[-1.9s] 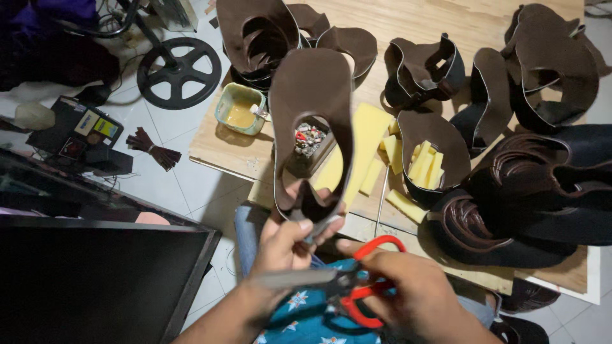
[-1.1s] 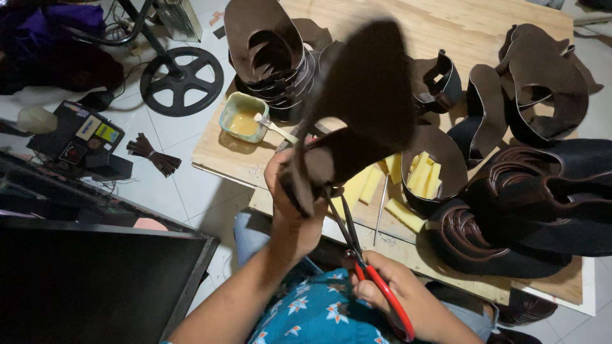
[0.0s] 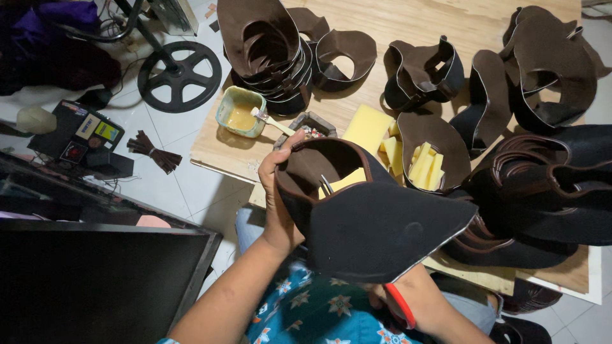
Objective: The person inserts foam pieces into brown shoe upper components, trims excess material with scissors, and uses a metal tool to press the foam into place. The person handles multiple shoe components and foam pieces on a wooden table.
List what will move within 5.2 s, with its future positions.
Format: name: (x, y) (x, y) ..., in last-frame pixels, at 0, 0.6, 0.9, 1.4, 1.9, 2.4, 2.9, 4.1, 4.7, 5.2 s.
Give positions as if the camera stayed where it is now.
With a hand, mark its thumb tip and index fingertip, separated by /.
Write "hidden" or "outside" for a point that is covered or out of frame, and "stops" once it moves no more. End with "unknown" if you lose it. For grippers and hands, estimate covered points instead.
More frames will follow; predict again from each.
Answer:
brown and black shoe upper: (368, 215) (372, 221) (361, 211) (237, 121) (280, 135) (281, 135) (309, 137) (311, 220) stops
red-handled scissors: (377, 268) (374, 268) (365, 264) (363, 162) (360, 156) stops
small yellow foam strip: (372, 177) (372, 177) (372, 177) (372, 177) (372, 177) (374, 174) (371, 192) (392, 200) (387, 205) (385, 211)
left hand: (340, 203)/(290, 158) (336, 203)/(292, 159) (325, 199)/(286, 161) (294, 199)/(266, 178) (313, 208)/(287, 187) (326, 207)/(295, 183) (344, 216)/(316, 184) (337, 235)/(341, 230) (375, 226)/(358, 207) (371, 231)/(360, 206)
right hand: (373, 287)/(372, 288) (372, 279)/(370, 284) (367, 276)/(372, 293) (350, 184)/(358, 184) (369, 184)/(381, 152) (362, 183)/(376, 153) (355, 203)/(358, 185) (382, 210)/(383, 193) (366, 211)/(379, 197) (366, 215)/(374, 206)

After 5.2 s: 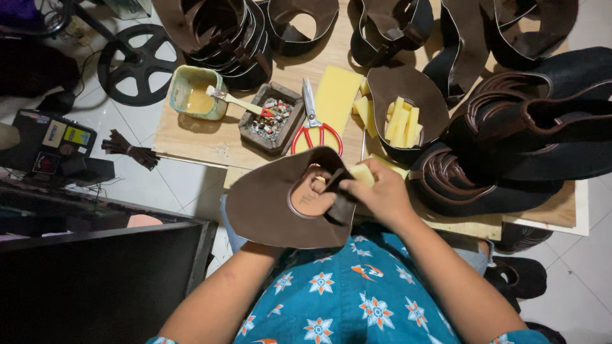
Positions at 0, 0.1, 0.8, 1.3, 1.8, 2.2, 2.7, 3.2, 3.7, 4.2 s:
brown and black shoe upper: (289, 201) (293, 201) (293, 178) (291, 182) (290, 180) (292, 184) (299, 192) (290, 197) (289, 200) (295, 200)
small yellow foam strip: (361, 176) (366, 168) (338, 178) (336, 182) (331, 172) (336, 178) stops
left hand: (349, 198)/(337, 174) (346, 194)/(334, 171) (342, 176)/(332, 152) (337, 174)/(329, 148) (333, 170)/(327, 142) (334, 174)/(331, 153) (328, 184)/(332, 163) (328, 187)/(320, 179) (329, 193)/(316, 187) (333, 193)/(324, 180)
right hand: (344, 183)/(352, 172) (351, 173)/(361, 160) (328, 171)/(337, 168) (329, 181)/(338, 169) (324, 185)/(331, 169) (330, 172)/(339, 171) (329, 168)/(338, 172) (327, 167)/(332, 149) (333, 158)/(348, 147) (325, 169)/(339, 174)

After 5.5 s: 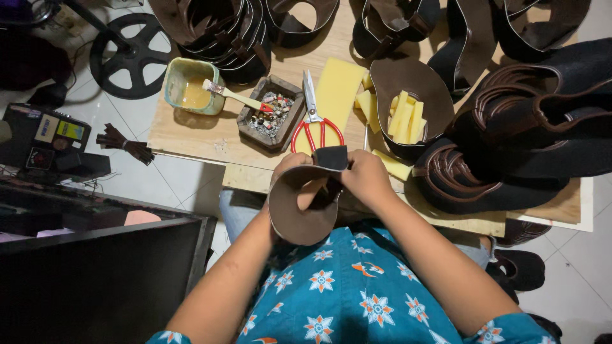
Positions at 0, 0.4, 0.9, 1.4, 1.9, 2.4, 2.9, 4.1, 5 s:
brown and black shoe upper: (306, 197) (283, 176) (283, 181) (317, 133) (271, 188) (317, 199) (285, 162) (286, 207) (286, 226)
left hand: (331, 183)/(331, 165) (319, 164)/(328, 166) (323, 169)/(332, 166) (311, 169)/(313, 171) (321, 175)/(328, 161) (325, 178)/(326, 173) (325, 182)/(331, 172) (335, 205)/(333, 188) (327, 219)/(323, 194)
right hand: (334, 167)/(335, 161) (321, 159)/(334, 162) (323, 172)/(334, 164) (331, 164)/(339, 162) (335, 181)/(325, 171) (337, 178)/(353, 184) (332, 186)/(337, 171) (327, 188)/(336, 187) (341, 171)/(339, 174)

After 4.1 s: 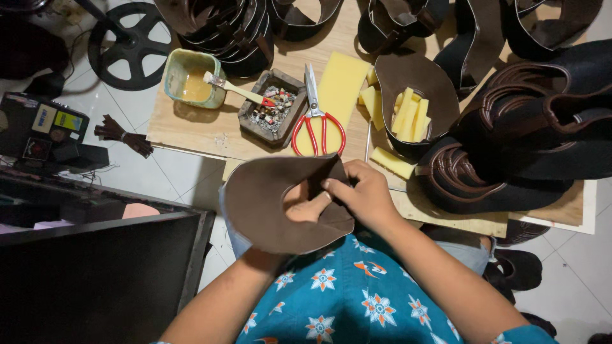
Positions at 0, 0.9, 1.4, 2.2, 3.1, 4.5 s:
brown and black shoe upper: (287, 204) (287, 223) (297, 237) (268, 233) (257, 229) (258, 236)
thin metal rod tool: (368, 142) (368, 142) (368, 142) (356, 139) (351, 174) (370, 252)
left hand: (336, 202)/(335, 185) (329, 217)/(326, 191) (287, 167)/(300, 168) (305, 177)/(308, 175) (292, 169)/(296, 163) (301, 179)/(306, 174)
right hand: (328, 185)/(337, 184) (343, 168)/(341, 171) (323, 199)/(325, 184) (359, 149)/(366, 144) (359, 205)/(357, 190) (342, 242)/(337, 228)

